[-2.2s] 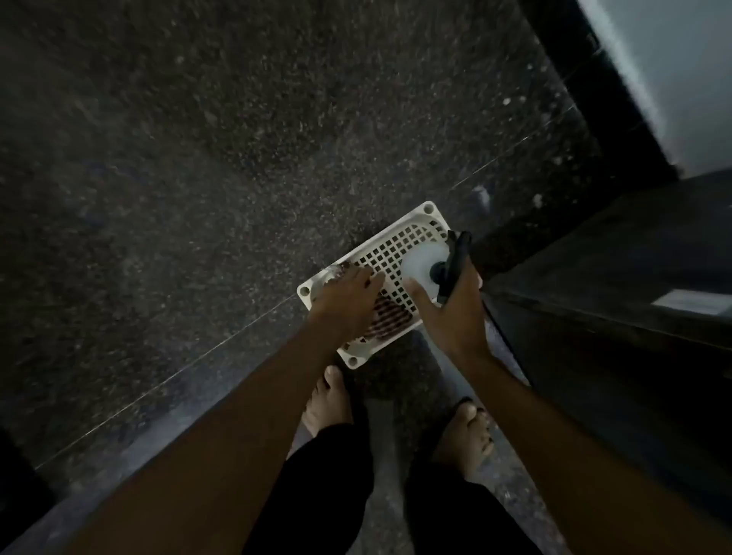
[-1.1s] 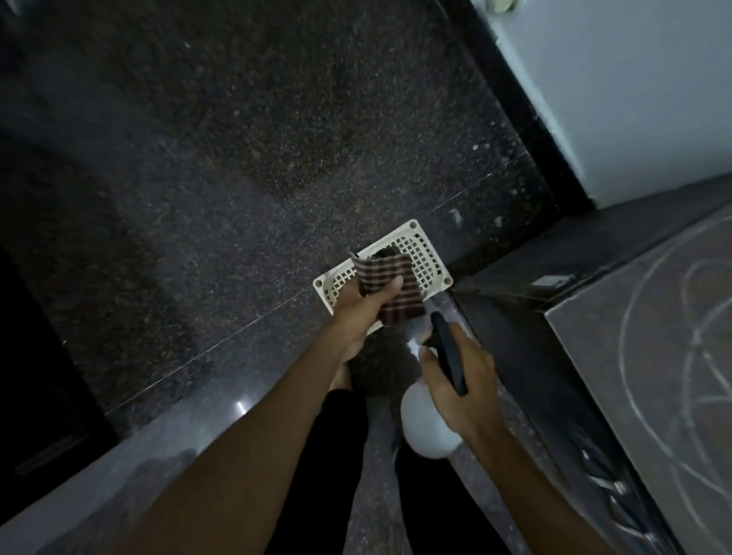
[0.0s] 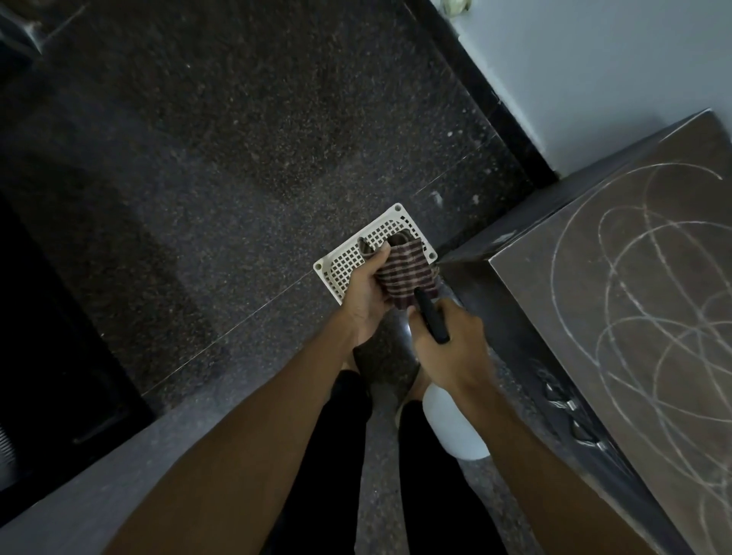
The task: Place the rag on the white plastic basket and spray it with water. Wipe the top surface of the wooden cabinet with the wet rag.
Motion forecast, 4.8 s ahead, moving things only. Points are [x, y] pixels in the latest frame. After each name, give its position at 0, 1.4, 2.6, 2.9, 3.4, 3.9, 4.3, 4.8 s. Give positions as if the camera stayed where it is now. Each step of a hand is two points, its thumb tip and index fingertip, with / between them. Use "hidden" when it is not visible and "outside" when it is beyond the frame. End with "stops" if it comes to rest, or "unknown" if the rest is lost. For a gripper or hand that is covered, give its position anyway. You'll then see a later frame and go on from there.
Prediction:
brown checkered rag: [403, 271] [350, 242] [347, 242] [346, 246] [384, 274] [495, 295] [650, 324] outside
white spray bottle with black trigger: [451, 406] [409, 262] [393, 238] stops
left hand: [391, 247]/[411, 254] [331, 222]/[351, 230] [328, 231]/[344, 233] [327, 234]/[345, 236] [379, 243]/[389, 253] [498, 260]/[499, 268] [669, 294]/[649, 286] outside
right hand: [412, 309]/[430, 330] [391, 242]/[410, 232] [384, 244]/[399, 226] [399, 263]/[409, 228] [385, 262]/[388, 249] [523, 298]/[509, 280] [682, 331]/[643, 300] outside

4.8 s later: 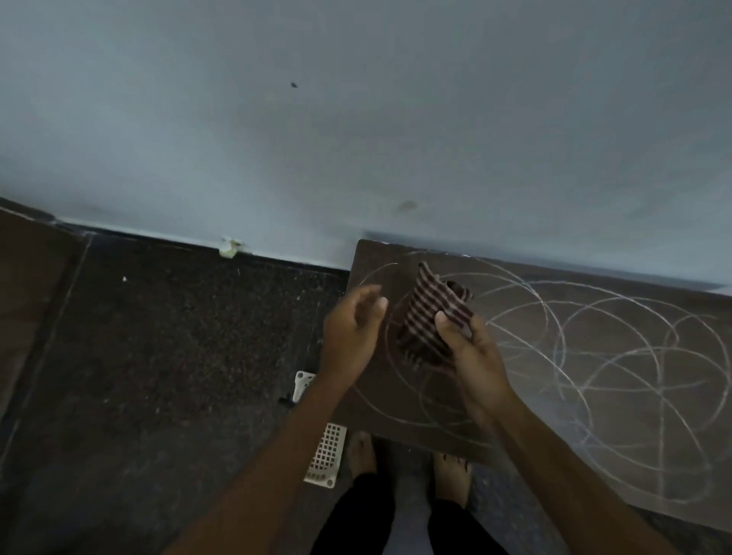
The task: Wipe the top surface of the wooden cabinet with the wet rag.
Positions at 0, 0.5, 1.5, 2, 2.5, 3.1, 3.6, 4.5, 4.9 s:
brown checkered rag: [432, 317] [375, 244] [371, 286] [370, 261] [361, 302] [341, 351] [358, 300] [345, 344] [327, 385]
left hand: [383, 299]/[380, 288] [349, 258]/[357, 228] [345, 252]/[364, 233] [342, 254]/[355, 244] [339, 254]/[370, 235] [368, 286]/[369, 236] [370, 276]/[365, 240] [369, 305]/[377, 249] [368, 305]/[376, 249]
right hand: [438, 316]/[437, 303] [380, 261]/[391, 240] [375, 308]/[377, 281] [369, 277]/[372, 256] [363, 318]/[364, 294] [343, 369]/[345, 346] [353, 311]/[358, 295] [347, 353]/[346, 330] [333, 397]/[332, 376]

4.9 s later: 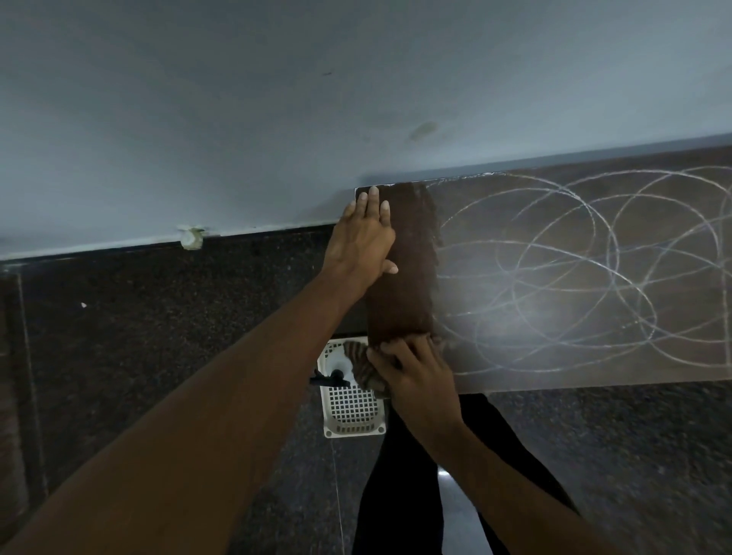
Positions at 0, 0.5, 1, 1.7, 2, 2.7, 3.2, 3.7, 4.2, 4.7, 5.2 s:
brown checkered rag: [375, 365] [391, 333] [396, 323] [430, 230] [420, 252] [400, 378] [424, 197] [428, 198] [447, 193] [418, 187] [528, 189]
left hand: [391, 264]/[379, 195] [391, 260]/[380, 195] [393, 245]/[379, 194] [367, 257]/[380, 193] [361, 244]/[375, 191] [380, 260]/[380, 191] [385, 289]/[379, 197] [385, 300]/[374, 202] [397, 300]/[366, 209] [389, 286]/[381, 195] [390, 287]/[381, 195]
right hand: [386, 375]/[376, 353] [403, 344]/[393, 322] [412, 335]/[401, 309] [440, 249]/[443, 219] [435, 273]/[434, 242] [413, 398]/[399, 371] [433, 219]/[436, 174] [424, 224]/[435, 192] [454, 207]/[459, 184] [428, 197]/[431, 183] [541, 199]/[547, 190]

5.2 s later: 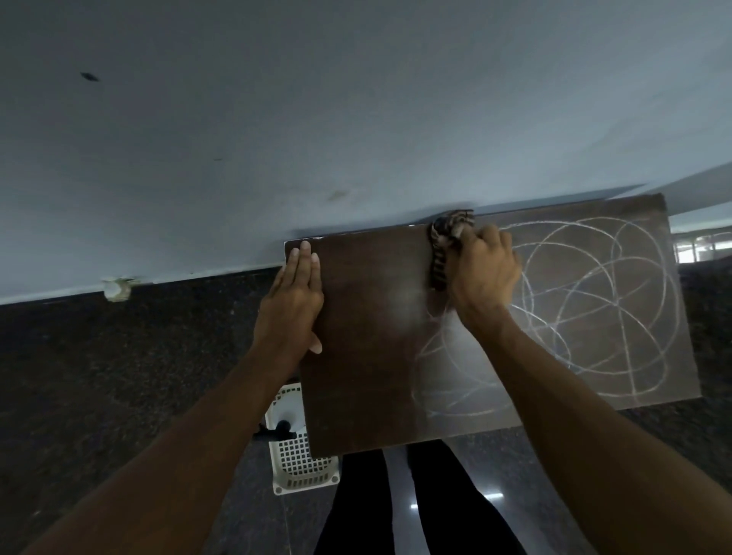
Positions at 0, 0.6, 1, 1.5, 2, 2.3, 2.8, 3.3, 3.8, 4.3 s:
brown checkered rag: [448, 240] [425, 279] [403, 245] [439, 233] [387, 328] [430, 249] [384, 396] [377, 284] [388, 339] [372, 427]
left hand: [323, 340]/[309, 249] [317, 330]/[308, 248] [313, 326]/[310, 248] [312, 332]/[307, 249] [323, 351]/[309, 250] [319, 339]/[310, 250] [325, 352]/[309, 251] [326, 359]/[312, 252] [316, 356]/[313, 250] [305, 353]/[311, 248]
right hand: [460, 250]/[465, 241] [429, 312]/[419, 270] [415, 260]/[411, 242] [461, 236]/[455, 226] [399, 355]/[386, 321] [447, 262]/[443, 244] [393, 441]/[384, 396] [384, 296]/[384, 278] [404, 376]/[392, 337] [387, 478]/[366, 430]

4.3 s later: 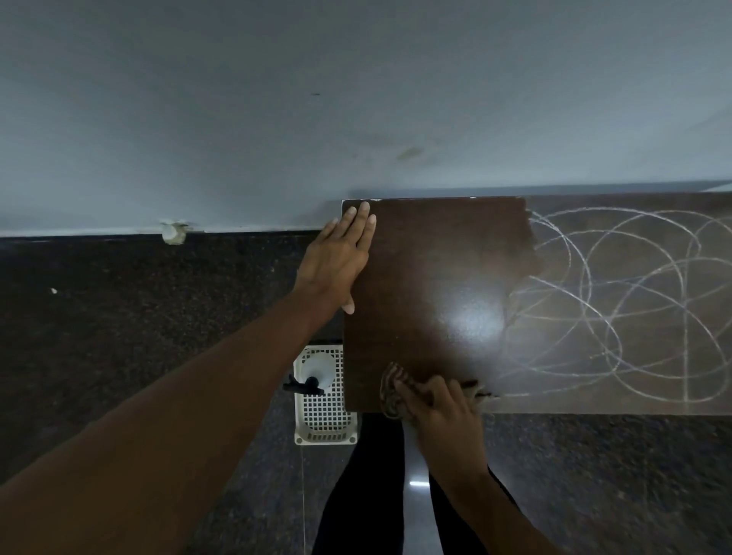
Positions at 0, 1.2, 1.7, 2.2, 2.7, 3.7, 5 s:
brown checkered rag: [406, 391] [452, 362] [485, 310] [438, 392] [421, 381] [489, 359] [481, 218]
left hand: [350, 312]/[369, 209] [369, 327]/[384, 221] [405, 360]/[430, 258] [407, 361]/[434, 260] [397, 331]/[430, 257] [390, 328]/[427, 257] [395, 322]/[431, 253]
right hand: [415, 441]/[400, 393] [455, 397]/[453, 358] [498, 327]/[497, 304] [444, 427]/[437, 392] [428, 406]/[420, 380] [501, 393]/[495, 359] [492, 226]/[492, 205]

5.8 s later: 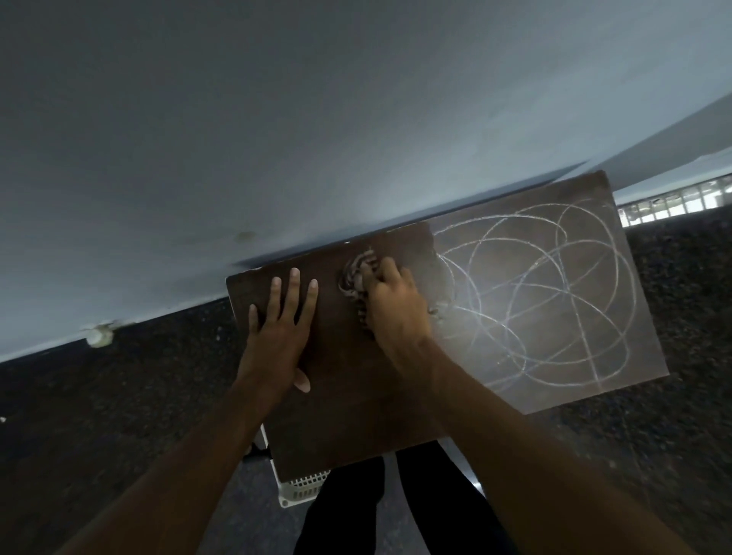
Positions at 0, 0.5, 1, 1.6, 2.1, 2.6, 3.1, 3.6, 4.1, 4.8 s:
brown checkered rag: [363, 281] [416, 232] [430, 266] [345, 265] [439, 235] [356, 252] [425, 275] [450, 333] [453, 319] [466, 325]
left hand: [309, 392]/[307, 278] [310, 396]/[308, 279] [309, 397]/[308, 279] [309, 402]/[305, 283] [305, 400]/[305, 281] [308, 397]/[300, 283] [310, 398]/[301, 282] [311, 399]/[302, 283] [316, 401]/[304, 284] [371, 403]/[389, 309]
right hand: [370, 298]/[368, 265] [430, 235]/[423, 224] [443, 274]/[439, 258] [358, 272]/[349, 257] [452, 245]/[444, 228] [369, 260]/[361, 244] [436, 292]/[431, 266] [440, 347]/[447, 354] [471, 337]/[461, 309] [487, 345]/[478, 324]

